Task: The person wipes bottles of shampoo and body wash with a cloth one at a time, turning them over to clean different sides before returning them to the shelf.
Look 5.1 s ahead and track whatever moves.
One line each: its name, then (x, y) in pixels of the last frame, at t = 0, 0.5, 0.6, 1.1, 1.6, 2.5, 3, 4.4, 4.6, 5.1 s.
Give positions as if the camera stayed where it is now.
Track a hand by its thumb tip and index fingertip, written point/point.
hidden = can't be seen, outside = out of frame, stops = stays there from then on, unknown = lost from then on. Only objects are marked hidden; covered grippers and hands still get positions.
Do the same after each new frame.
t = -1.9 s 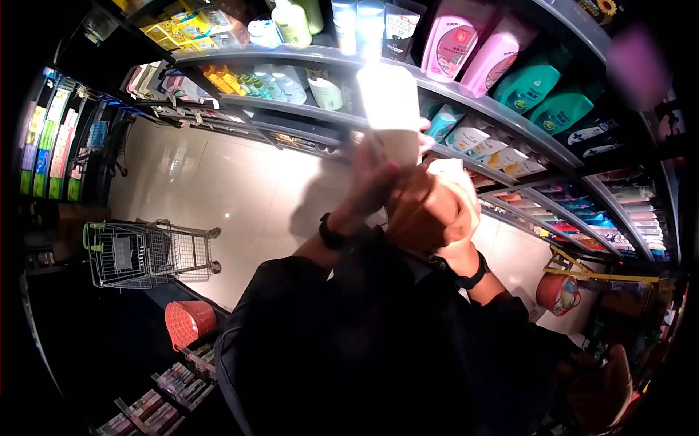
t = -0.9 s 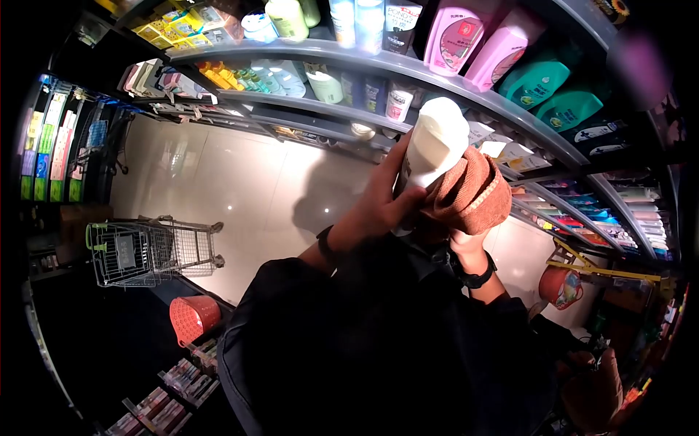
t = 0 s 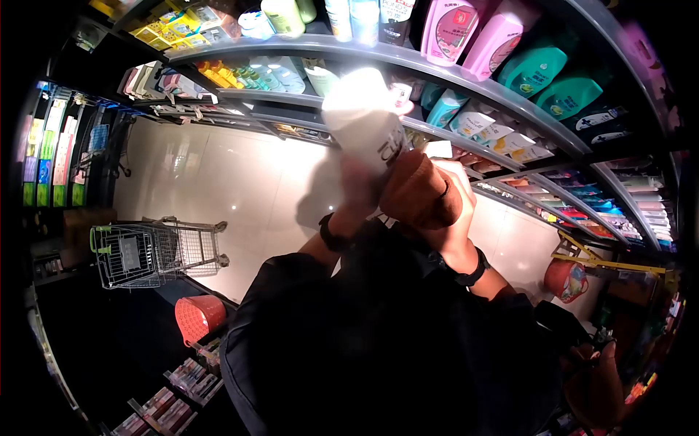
brown cloth: (419, 192) (434, 182) (427, 195) (472, 180) (469, 199) (436, 203) (413, 207) (455, 177) (474, 168) (436, 180)
white and pink shampoo bottle: (369, 129) (353, 142) (341, 140) (353, 158) (359, 145) (389, 181) (365, 160) (379, 156) (413, 175) (392, 188)
left hand: (358, 150)/(396, 109) (310, 165)/(363, 103) (294, 166)/(347, 101) (287, 166)/(340, 119) (388, 161)/(386, 145) (375, 201)/(390, 176) (344, 176)/(369, 157) (379, 168)/(372, 146) (415, 199)/(401, 153) (407, 201)/(401, 163)
right hand: (407, 184)/(417, 166) (413, 198)/(431, 153) (410, 206)/(428, 174) (463, 194)/(450, 183) (441, 232)/(458, 183) (417, 225)/(440, 171) (400, 216)/(402, 208) (451, 182)/(472, 153) (456, 198)/(475, 146) (429, 190)/(443, 154)

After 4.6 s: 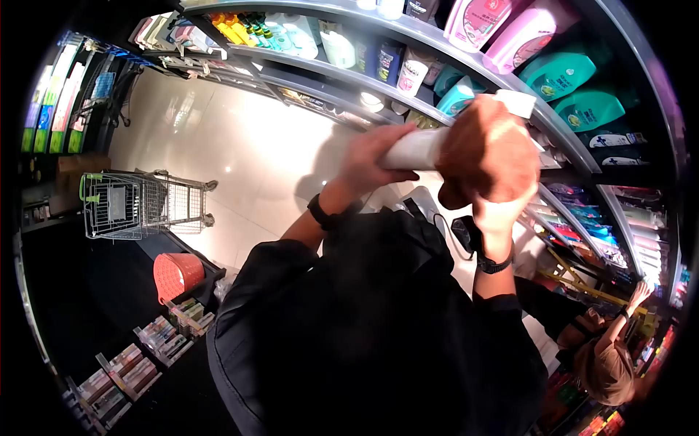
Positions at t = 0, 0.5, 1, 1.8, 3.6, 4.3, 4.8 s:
brown cloth: (487, 150) (443, 156) (451, 126) (480, 155) (516, 184) (520, 184) (512, 191)
white and pink shampoo bottle: (417, 150) (391, 161) (338, 109) (398, 122) (452, 87) stops
left hand: (414, 177)/(408, 125) (406, 178)/(406, 135) (315, 108)/(339, 83) (395, 123)/(387, 108) (461, 84)/(450, 80) (432, 78)/(428, 49) (421, 88)/(414, 62)
right hand: (463, 179)/(492, 127) (433, 166)/(456, 128) (449, 127)/(465, 105) (498, 149)/(492, 136) (536, 180)/(536, 167) (541, 181)/(546, 171) (535, 187)/(539, 177)

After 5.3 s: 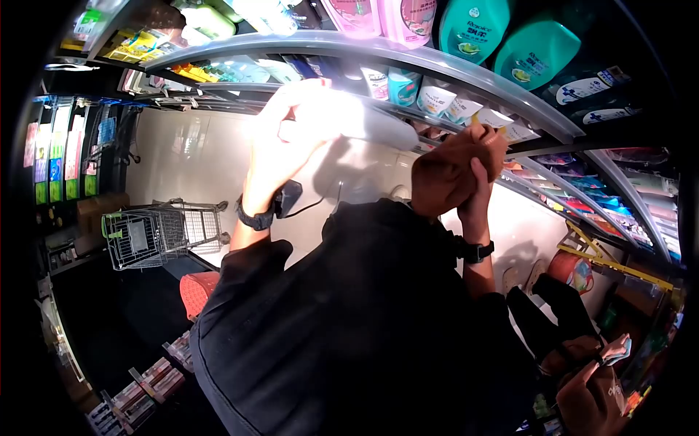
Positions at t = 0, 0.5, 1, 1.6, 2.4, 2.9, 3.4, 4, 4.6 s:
brown cloth: (453, 169) (464, 152) (459, 155) (503, 154) (453, 140) (447, 121) (442, 140) (448, 136) (464, 123)
white and pink shampoo bottle: (355, 118) (374, 104) (412, 114) (433, 129) (378, 105) (364, 99) (333, 103) (347, 96) (402, 125)
left hand: (337, 131)/(321, 87) (362, 137)/(344, 39) (420, 140)/(426, 79) (448, 175)/(431, 79) (392, 143)/(381, 47) (363, 120)/(419, 66) (294, 93)/(320, 30) (335, 79)/(363, 57) (413, 150)/(391, 102)
right hand: (479, 161)/(478, 141) (481, 155)/(459, 129) (433, 165)/(469, 128) (452, 172)/(502, 128) (431, 156)/(459, 112) (419, 145)/(452, 97) (450, 135)/(437, 115) (433, 151)/(443, 119) (442, 138)/(474, 87)

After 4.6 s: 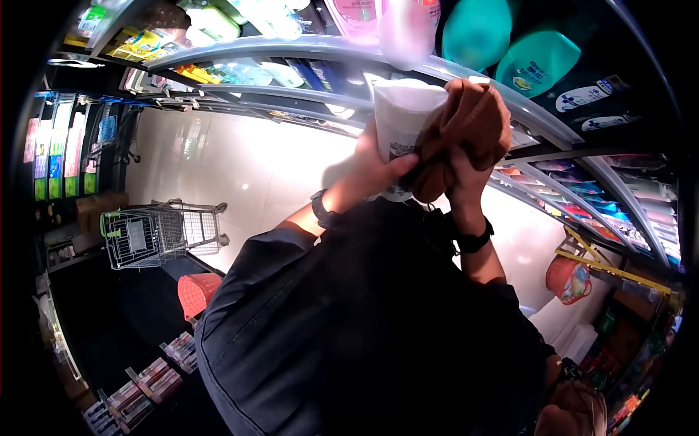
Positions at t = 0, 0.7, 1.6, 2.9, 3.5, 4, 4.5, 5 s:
brown cloth: (465, 131) (483, 145) (446, 141) (443, 150) (447, 153) (481, 146) (438, 178) (448, 157)
white and pink shampoo bottle: (404, 131) (416, 130) (379, 117) (345, 133) (367, 108) (397, 136) (390, 136) (376, 130)
left hand: (415, 156)/(394, 108) (421, 142)/(414, 97) (407, 167)/(394, 62) (282, 166)/(348, 47) (389, 127)/(401, 72) (424, 164)/(414, 110) (393, 150)/(379, 96) (396, 167)/(407, 108)
right hand: (444, 145)/(476, 96) (458, 161)/(485, 123) (428, 164)/(443, 119) (440, 163)/(446, 125) (440, 165)/(454, 128) (442, 165)/(477, 113) (419, 191)/(441, 143) (417, 188)/(444, 139)

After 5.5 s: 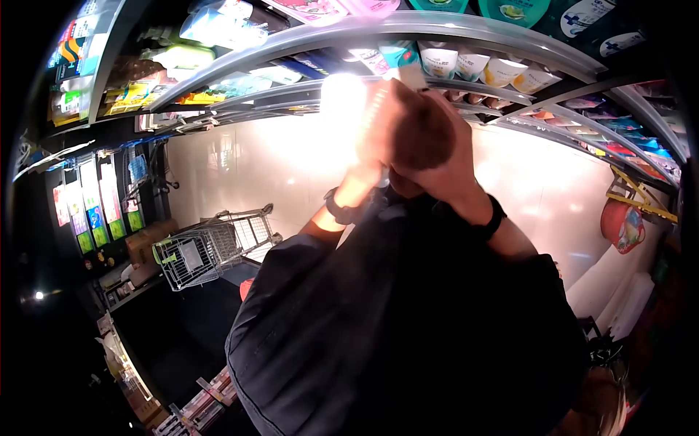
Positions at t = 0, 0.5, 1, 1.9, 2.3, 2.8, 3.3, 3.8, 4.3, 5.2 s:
brown cloth: (410, 129) (466, 123) (486, 133) (414, 122) (362, 136) (332, 148) (314, 150) (280, 168) (253, 159) (239, 171)
white and pink shampoo bottle: (345, 109) (336, 79) (345, 70) (330, 64) stops
dark blue shampoo bottle: (317, 65) (317, 65) (317, 65) (317, 65) (317, 65) (294, 77) (213, 115) (225, 119) (269, 127) (285, 154)
left hand: (408, 126)/(390, 82) (349, 78)/(315, 68) (354, 58)/(320, 58) (287, 72)/(278, 64) (298, 72)/(282, 58) (287, 92)/(269, 73) (173, 144)/(158, 115) (180, 151)/(198, 110) (220, 154)/(235, 119) (270, 180)/(243, 149)
right hand: (397, 163)/(412, 94) (451, 138)/(470, 101) (473, 145)/(485, 119) (404, 124)/(425, 85) (351, 140)/(369, 103) (320, 151)/(339, 111) (313, 113)/(312, 101) (269, 168)/(288, 130) (243, 169)/(256, 128) (244, 187)/(236, 152)

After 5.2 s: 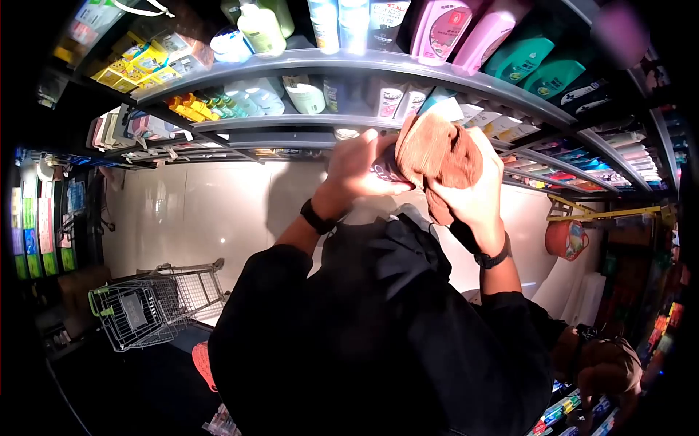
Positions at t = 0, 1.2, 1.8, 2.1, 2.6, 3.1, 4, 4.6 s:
brown cloth: (437, 155) (455, 166) (426, 184) (429, 193) (402, 183) (408, 181) (433, 175) (413, 166)
dark blue shampoo bottle: (390, 166) (400, 188) (344, 152) (350, 132) (325, 141) (364, 144) (332, 130) (328, 116)
left hand: (407, 183)/(397, 141) (406, 209)/(402, 160) (311, 173)/(356, 112) (310, 150)/(339, 116) (320, 172)/(332, 101) (370, 184)/(359, 120) (274, 150)/(311, 75) (318, 108)/(338, 94)
right hand: (432, 174)/(446, 135) (444, 173)/(450, 137) (435, 175)/(433, 148) (452, 168)/(434, 151) (391, 200)/(409, 155) (392, 187)/(412, 145) (433, 171)/(438, 139) (406, 174)/(413, 135)

